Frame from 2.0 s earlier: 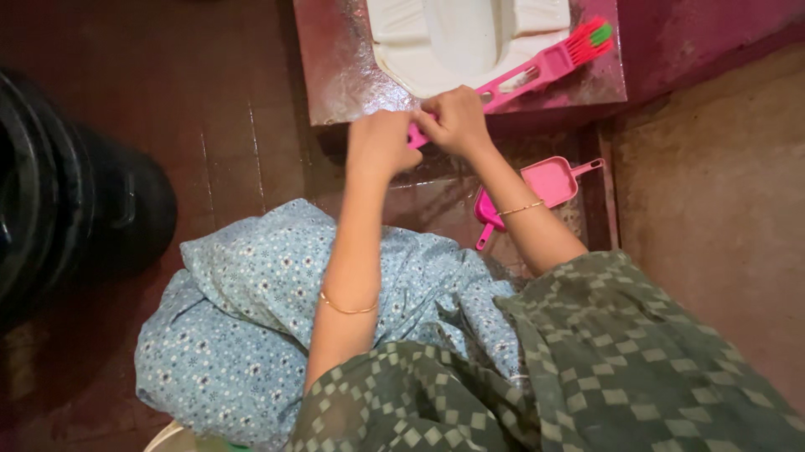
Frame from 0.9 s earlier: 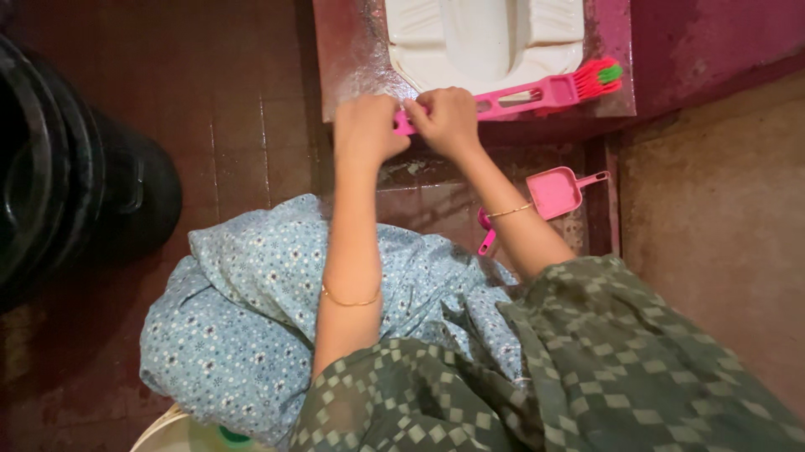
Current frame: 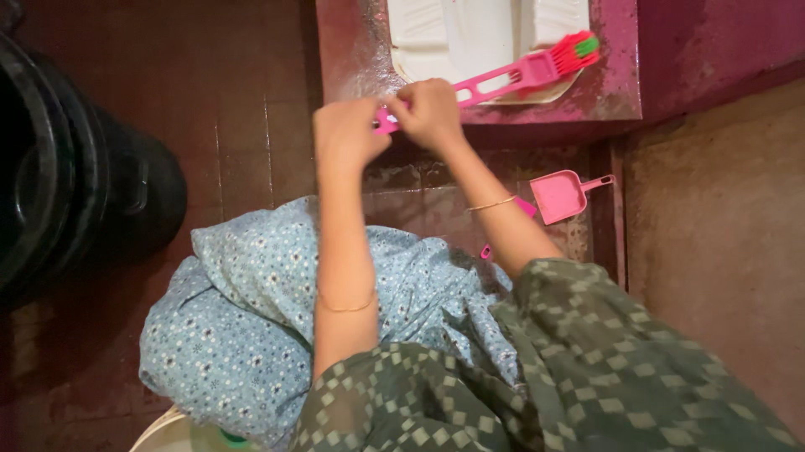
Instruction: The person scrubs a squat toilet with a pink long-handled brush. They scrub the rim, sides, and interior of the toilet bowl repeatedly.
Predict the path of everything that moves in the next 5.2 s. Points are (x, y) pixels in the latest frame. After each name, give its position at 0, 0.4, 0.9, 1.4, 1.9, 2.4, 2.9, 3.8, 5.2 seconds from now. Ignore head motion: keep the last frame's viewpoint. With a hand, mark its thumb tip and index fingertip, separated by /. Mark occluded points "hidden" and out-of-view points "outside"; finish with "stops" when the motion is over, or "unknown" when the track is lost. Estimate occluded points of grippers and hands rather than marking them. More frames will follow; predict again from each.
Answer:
pink long-handled toilet brush: (484, 85) (503, 88) (481, 86) (527, 87) (450, 111) (513, 86) (455, 81) (443, 90) (451, 93)
left hand: (380, 132)/(381, 115) (401, 137)/(397, 122) (377, 97)/(363, 113) (439, 116)/(429, 126) (313, 72)/(311, 106) (425, 97)/(402, 113) (353, 72)/(332, 106) (307, 51)/(304, 80) (322, 70)/(317, 91)
right hand: (383, 100)/(403, 111) (402, 111)/(420, 118) (374, 102)/(392, 111) (433, 111)/(453, 120) (333, 106)/(349, 120) (417, 100)/(438, 111) (355, 97)/(377, 108) (328, 94)/(344, 103) (345, 98)/(364, 106)

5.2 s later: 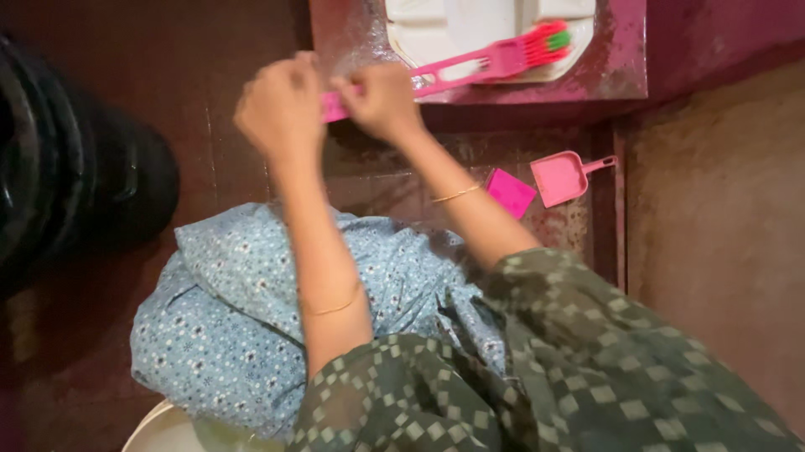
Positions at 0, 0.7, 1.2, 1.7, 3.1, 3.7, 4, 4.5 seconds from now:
pink long-handled toilet brush: (440, 77) (311, 86) (339, 74) (380, 83) (482, 50) (478, 57) (489, 42) (501, 30)
left hand: (305, 55)/(301, 77) (58, 109)/(109, 113) (161, 70)/(188, 78) (215, 62)/(212, 72) (382, 103)/(370, 90) (376, 95)/(368, 86) (405, 80)/(383, 71) (403, 84)/(393, 70)
right hand: (330, 84)/(351, 92) (186, 117)/(225, 125) (247, 82)/(277, 93) (259, 83)/(287, 98) (384, 69)/(406, 85) (376, 71)/(396, 86) (403, 46)/(423, 64) (405, 47)/(420, 62)

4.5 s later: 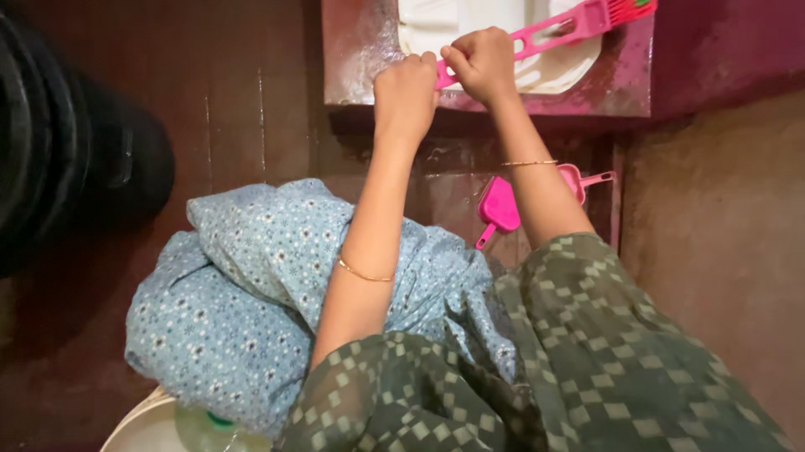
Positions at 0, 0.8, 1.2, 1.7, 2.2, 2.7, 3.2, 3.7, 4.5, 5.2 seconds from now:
pink long-handled toilet brush: (536, 39) (483, 30) (526, 30) (509, 12) (549, 20) (522, 4) (550, 60) (488, 62) (536, 67) (539, 67)
left hand: (431, 84)/(424, 69) (374, 62)/(371, 49) (415, 70)/(415, 61) (399, 56)/(397, 47) (439, 61)/(441, 53) (432, 65)/(426, 50) (472, 68)/(446, 89) (376, 46)/(361, 66) (434, 76)/(421, 83) (434, 80)/(424, 81)
right hand: (437, 46)/(450, 63) (388, 23)/(406, 46) (430, 36)/(448, 54) (413, 22)/(433, 40) (454, 29)/(472, 47) (440, 29)/(450, 35) (463, 72)/(479, 84) (381, 59)/(398, 74) (430, 73)/(449, 87) (433, 75)/(454, 91)

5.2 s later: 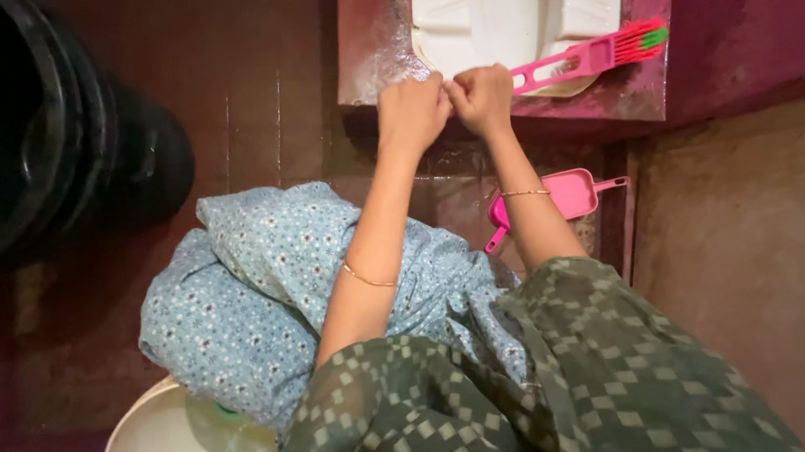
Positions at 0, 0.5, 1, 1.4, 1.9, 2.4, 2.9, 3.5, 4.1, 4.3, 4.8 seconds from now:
pink long-handled toilet brush: (546, 72) (522, 68) (471, 65) (501, 68) (540, 72) (501, 70) (482, 73) (486, 76) (510, 58) outside (539, 74)
left hand: (441, 85)/(431, 86) (415, 76)/(403, 85) (347, 34)/(339, 56) (384, 36)/(375, 62) (432, 77)/(418, 80) (375, 60)/(365, 67) (369, 52)/(359, 72) (466, 109)/(458, 127) (460, 112)/(451, 108) (458, 109)/(452, 105) (474, 105)/(468, 100)
right hand: (440, 81)/(461, 96) (417, 77)/(435, 90) (364, 59)/(384, 78) (392, 60)/(411, 80) (431, 77)/(447, 92) (389, 73)/(405, 87) (382, 71)/(396, 87) (467, 108)/(486, 107) (527, 116)/(542, 111) (510, 44)/(526, 45) (576, 131)/(586, 116)

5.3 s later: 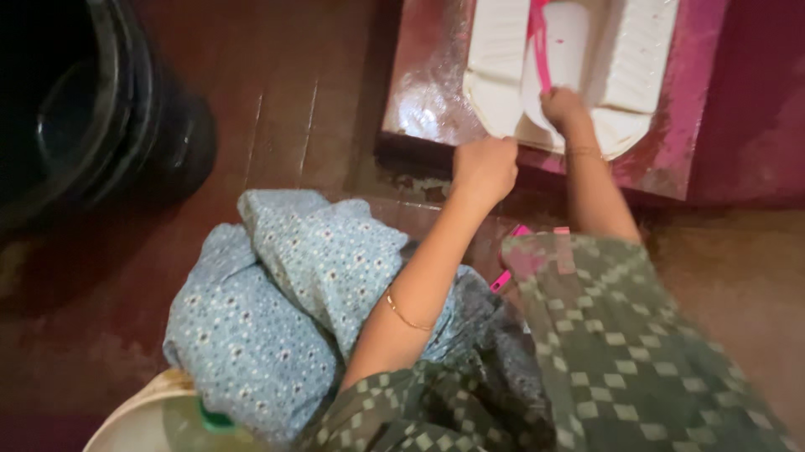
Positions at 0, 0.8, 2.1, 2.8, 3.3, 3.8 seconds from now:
pink long-handled toilet brush: (541, 48) (536, 52) (570, 104) (563, 134) (537, 66) (558, 113)
left hand: (508, 162)/(504, 157) (553, 177)/(565, 134) (585, 203)/(584, 162) (585, 208)/(583, 162) (582, 196)/(576, 150) (593, 204)/(586, 159)
right hand: (540, 89)/(548, 93) (525, 108)/(530, 109) (574, 163)/(593, 151) (597, 193)/(613, 185) (534, 122)/(542, 128) (579, 185)/(577, 170)

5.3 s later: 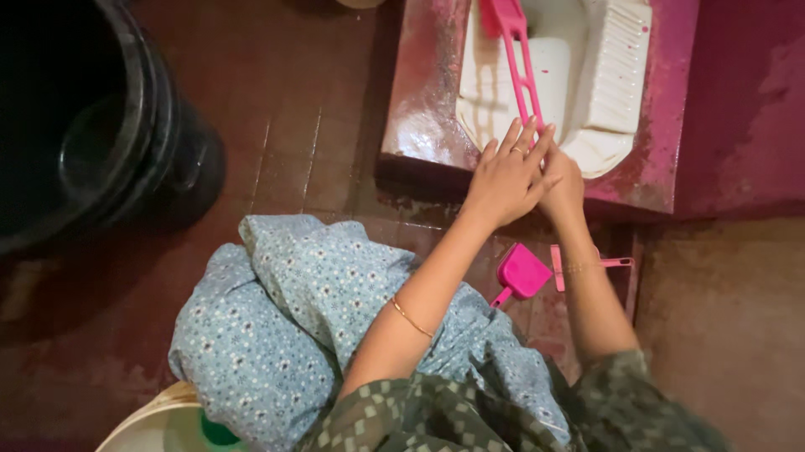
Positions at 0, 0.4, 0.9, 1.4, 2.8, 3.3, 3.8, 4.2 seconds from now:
pink long-handled toilet brush: (519, 60) (556, 35) (519, 46) (669, 47) (477, 47) (474, 56) (472, 112) (485, 46)
left hand: (556, 181)/(548, 129) (563, 166)/(553, 111) (566, 178)/(560, 126) (567, 189)/(560, 139) (532, 165)/(512, 118) (516, 162)/(494, 120) (530, 168)/(511, 123) (523, 168)/(502, 124)
right hand: (525, 161)/(541, 134) (549, 88)/(559, 76) (519, 104)/(532, 79) (642, 116)/(655, 107) (490, 122)/(503, 88) (485, 139)/(499, 109) (476, 233)/(492, 209) (485, 120)/(501, 85)

